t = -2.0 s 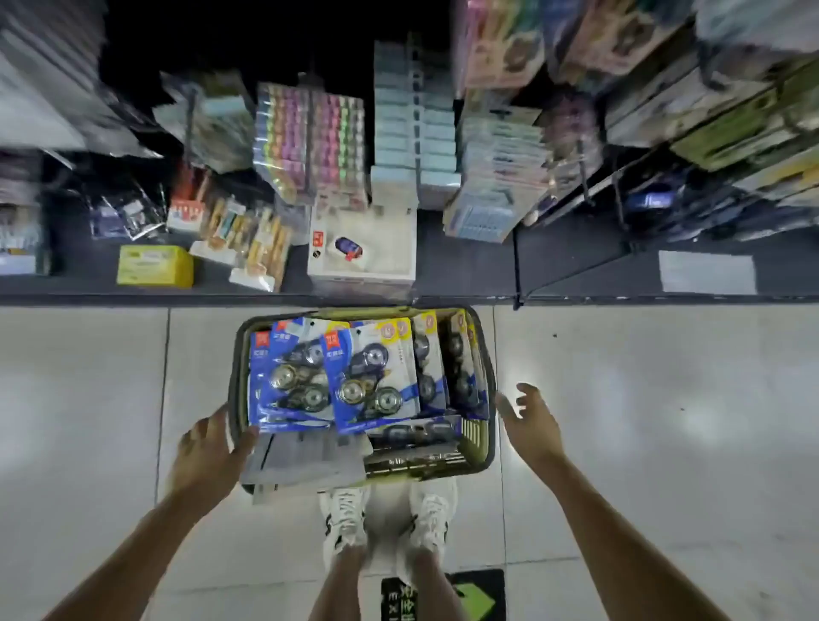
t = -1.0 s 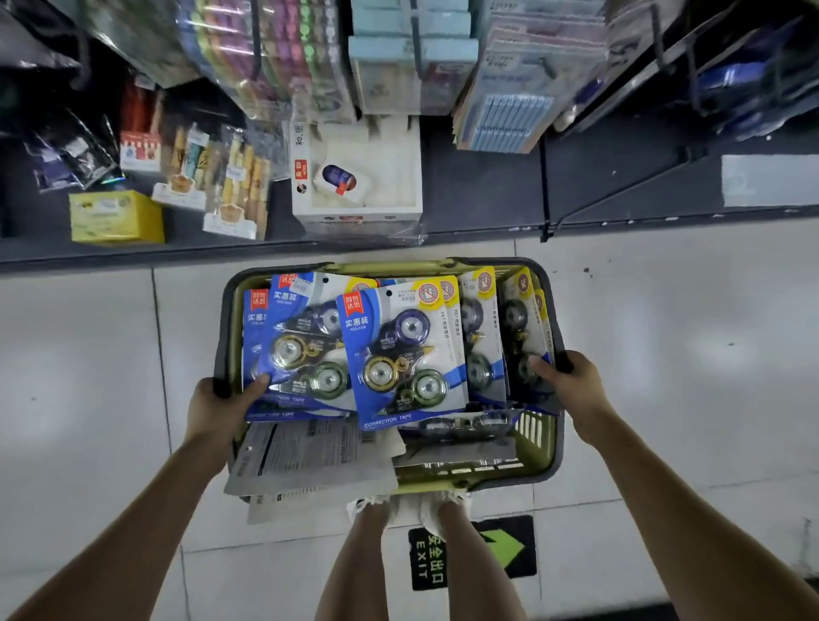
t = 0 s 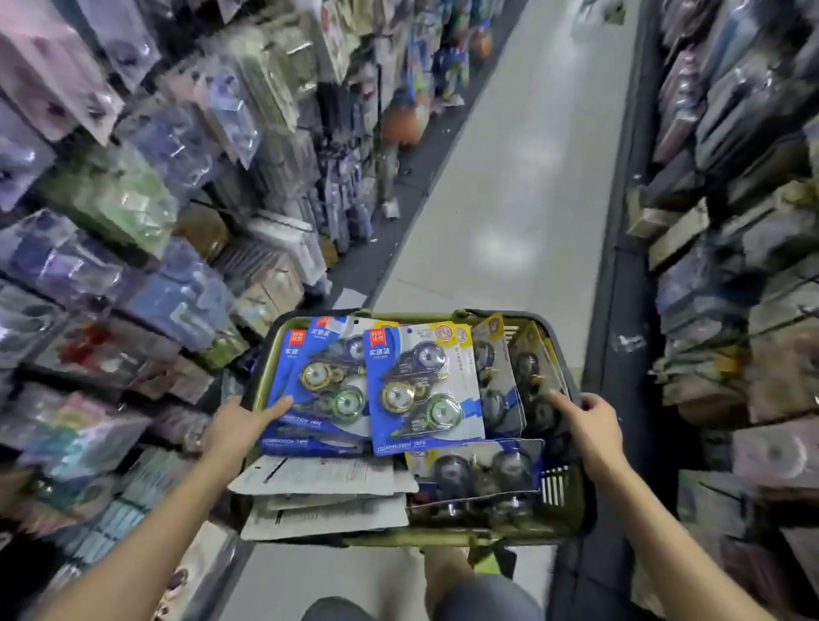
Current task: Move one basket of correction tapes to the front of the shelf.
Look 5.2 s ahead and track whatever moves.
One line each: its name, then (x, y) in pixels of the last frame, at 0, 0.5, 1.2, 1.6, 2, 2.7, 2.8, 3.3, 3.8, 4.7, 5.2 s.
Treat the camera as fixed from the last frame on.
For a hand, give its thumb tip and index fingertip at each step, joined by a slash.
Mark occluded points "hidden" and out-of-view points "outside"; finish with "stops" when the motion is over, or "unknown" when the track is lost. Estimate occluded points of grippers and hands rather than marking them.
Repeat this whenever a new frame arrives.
green shopping basket: (412, 429) (503, 238) (560, 70) outside outside outside outside outside outside outside outside
blue correction tape pack: (496, 376) (578, 222) (620, 71) outside outside outside outside outside outside outside outside
blue correction tape pack: (418, 388) (514, 211) (573, 56) outside outside outside outside outside outside outside outside
blue correction tape pack: (330, 378) (451, 170) (536, 13) outside outside outside outside outside outside outside outside
left hand: (303, 396)/(271, 410) (414, 190)/(385, 203) (503, 37)/(482, 42) outside outside outside outside outside outside outside outside
right hand: (545, 387)/(554, 408) (623, 226)/(625, 264) (657, 62)/(650, 107) outside/(651, 18) outside outside outside outside outside outside outside

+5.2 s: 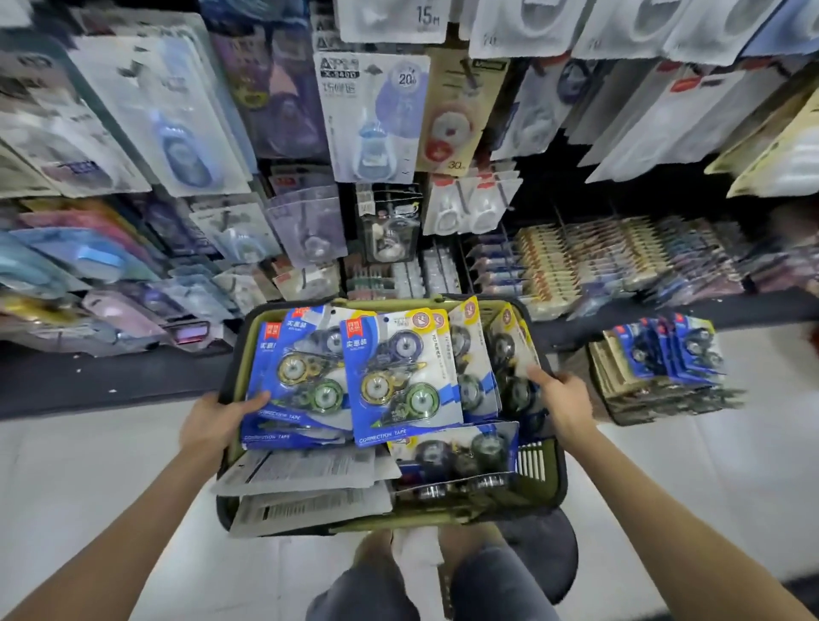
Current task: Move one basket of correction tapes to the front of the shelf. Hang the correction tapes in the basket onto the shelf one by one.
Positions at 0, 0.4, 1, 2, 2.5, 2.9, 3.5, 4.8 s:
green shopping basket: (392, 416) (387, 404) (478, 398) (458, 413) stops
blue correction tape pack: (471, 361) (459, 339) (519, 346) (488, 379) (493, 383) (492, 384) (496, 387) (470, 394)
blue correction tape pack: (398, 376) (392, 365) (477, 371) (455, 394) (460, 395) (459, 395) (465, 397) (438, 375)
blue correction tape pack: (308, 371) (308, 376) (434, 384) (425, 404) (431, 405) (430, 405) (438, 402) (438, 402)
left hand: (280, 392)/(253, 401) (269, 402)/(245, 423) (405, 408)/(386, 433) (403, 415)/(387, 431) (405, 410)/(392, 423) (403, 410)/(388, 421) (464, 395)/(445, 401) (441, 370)/(424, 361)
right hand: (527, 364)/(533, 382) (508, 333)/(515, 341) (549, 337)/(550, 342) (509, 376)/(518, 385) (514, 379)/(521, 390) (514, 380)/(519, 387) (490, 373)/(499, 370) (469, 379)/(482, 372)

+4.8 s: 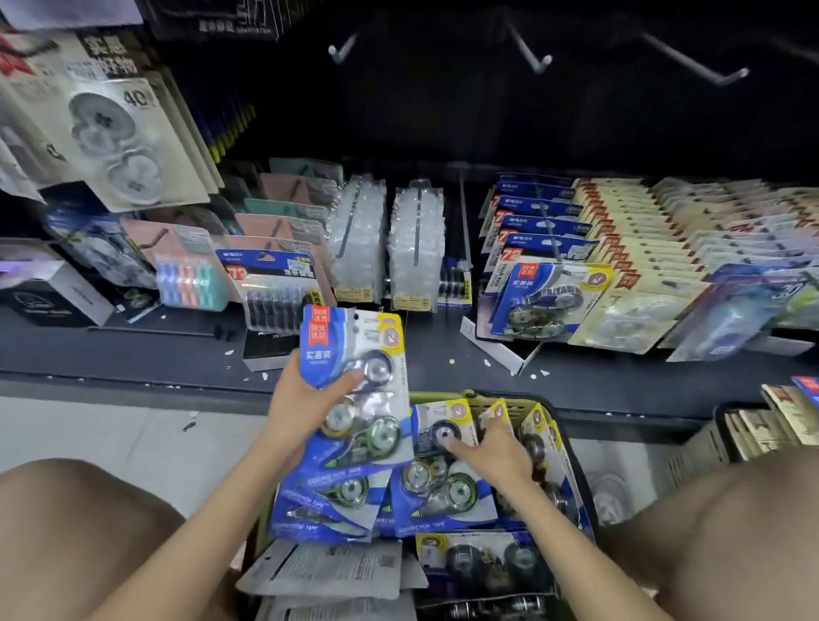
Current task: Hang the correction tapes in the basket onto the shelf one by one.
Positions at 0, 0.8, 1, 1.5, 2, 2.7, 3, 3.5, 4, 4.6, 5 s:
blue correction tape pack: (442, 466) (304, 193) (251, 109) (295, 84) (282, 103) (286, 85) (320, 80) outside stops
blue correction tape pack: (358, 391) (138, 250) (75, 184) (73, 137) (136, 182) (151, 163) (164, 156) (169, 147) (120, 142) (133, 12) (265, 58)
blue correction tape pack: hidden (177, 154) (109, 93) (126, 59) (179, 112) (197, 96) (200, 96) (222, 96) (199, 194) (221, 187) (219, 178)
left hand: (364, 378)/(336, 354) (215, 234)/(150, 214) (162, 176)/(90, 163) (174, 150)/(104, 128) (214, 180)/(157, 164) (228, 171)/(177, 153) (231, 164)/(183, 149) (247, 177)/(205, 145) (189, 168)/(187, 153) (199, 158)/(173, 143) (202, 152)/(175, 140)
right hand: (445, 430)/(480, 428) (350, 208)/(362, 169) (322, 128)/(344, 80) (369, 114)/(392, 60) (370, 120)/(385, 81) (374, 123)/(391, 87) (386, 109)/(395, 80) (280, 180)/(303, 174) (298, 208)/(308, 182) (393, 129)/(398, 81) (396, 116)/(401, 79)

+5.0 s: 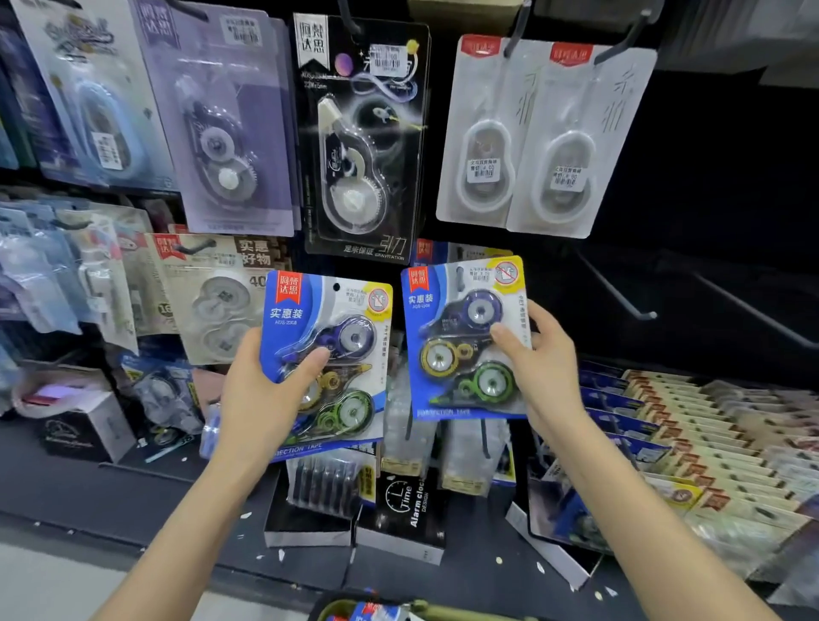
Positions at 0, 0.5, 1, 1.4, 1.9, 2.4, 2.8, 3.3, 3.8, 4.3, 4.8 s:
blue correction tape pack: (467, 338) (472, 268) (472, 268) (472, 268) (472, 268) hidden hidden hidden hidden hidden hidden
blue correction tape pack: (325, 364) (347, 376) (463, 367) (475, 368) (476, 367) (453, 292) (456, 283) stops
left hand: (323, 346)/(300, 333) (342, 357)/(325, 345) (368, 378)/(352, 362) (376, 413)/(359, 430) (372, 414)/(355, 429) (374, 416)/(362, 405) (369, 423)/(358, 399) outside/(314, 603) outside outside outside
right hand: (494, 326)/(501, 297) (475, 324)/(491, 319) (490, 363)/(497, 327) (504, 351)/(531, 302) (496, 338)/(522, 287) (469, 294)/(503, 271) (529, 397)/(535, 385) outside outside outside outside

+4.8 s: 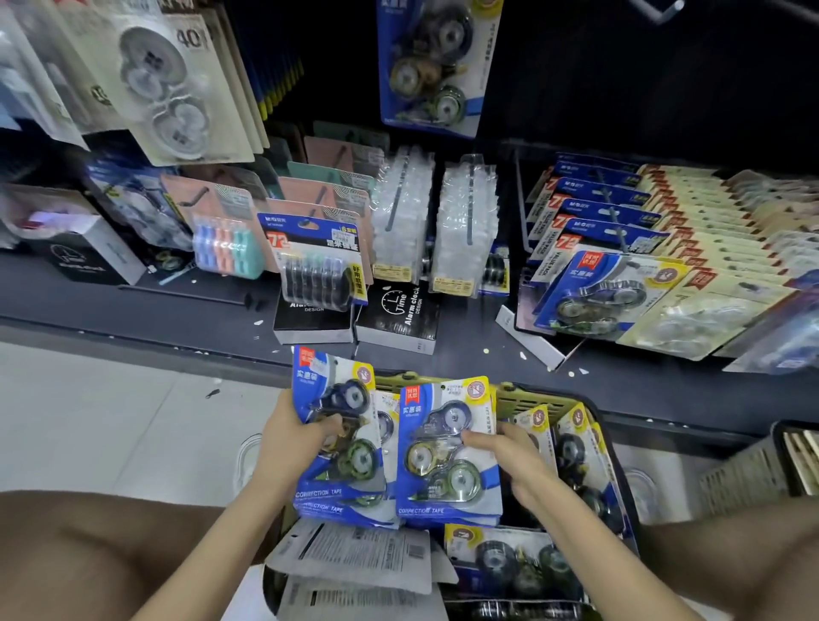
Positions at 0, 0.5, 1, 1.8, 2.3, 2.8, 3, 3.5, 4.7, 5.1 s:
blue correction tape pack: (448, 447) (501, 411) (454, 384) (451, 346) (462, 152) (432, 60) (431, 70) (442, 42) outside outside
blue correction tape pack: (446, 427) (441, 423) (419, 421) (380, 388) (317, 279) (288, 183) (282, 172) (280, 154) (447, 119) (436, 80)
blue correction tape pack: hidden (426, 424) (390, 411) (337, 397) (284, 190) (251, 79) (242, 63) (243, 48) (260, 178) (261, 184)
blue correction tape pack: (337, 423) (369, 395) (365, 388) (345, 364) (291, 241) (261, 137) (250, 121) (251, 113) (237, 149) (238, 151)
left hand: (345, 420)/(323, 400) (364, 381)/(356, 365) (396, 384)/(390, 366) (357, 348)/(354, 344) (301, 245)/(283, 226) (271, 152)/(245, 140) (259, 133)/(232, 116) (259, 118)/(236, 110) (235, 125)/(217, 114) (242, 131)/(221, 119)
right hand: (458, 438)/(465, 430) (530, 417)/(501, 393) (476, 363)/(464, 368) (485, 332)/(478, 318) (506, 175)/(514, 143) (488, 91)/(491, 56) (474, 91)/(482, 64) (467, 53)/(479, 81) (472, 137)/(501, 103) (460, 93)/(489, 66)

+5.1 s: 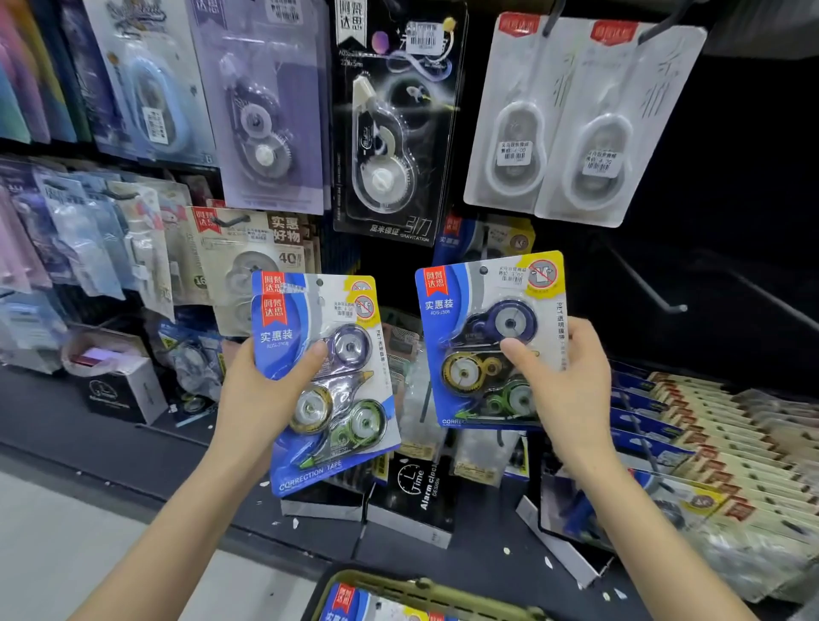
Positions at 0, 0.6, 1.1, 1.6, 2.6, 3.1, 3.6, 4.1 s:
blue correction tape pack: (494, 341) (481, 285) (482, 281) (482, 281) (482, 281) (482, 281) hidden hidden
blue correction tape pack: (325, 387) (335, 375) (367, 395) (419, 399) (500, 351) (479, 313) (479, 279) (481, 270)
blue correction tape pack: (316, 365) (327, 353) (351, 372) (334, 389) (327, 375) (328, 364) (340, 363) (459, 408)
left hand: (321, 346)/(304, 330) (333, 335)/(313, 323) (349, 349)/(351, 347) (334, 364)/(346, 360) (316, 352)/(306, 334) (318, 346)/(308, 326) (334, 349)/(321, 331) (423, 403)/(419, 385)
right hand: (508, 339)/(532, 324) (492, 287)/(515, 282) (390, 381)/(422, 375) (455, 393)/(451, 387) (547, 350)/(544, 346) (512, 307)/(495, 311) (509, 292)/(506, 302) (478, 387)/(482, 354)

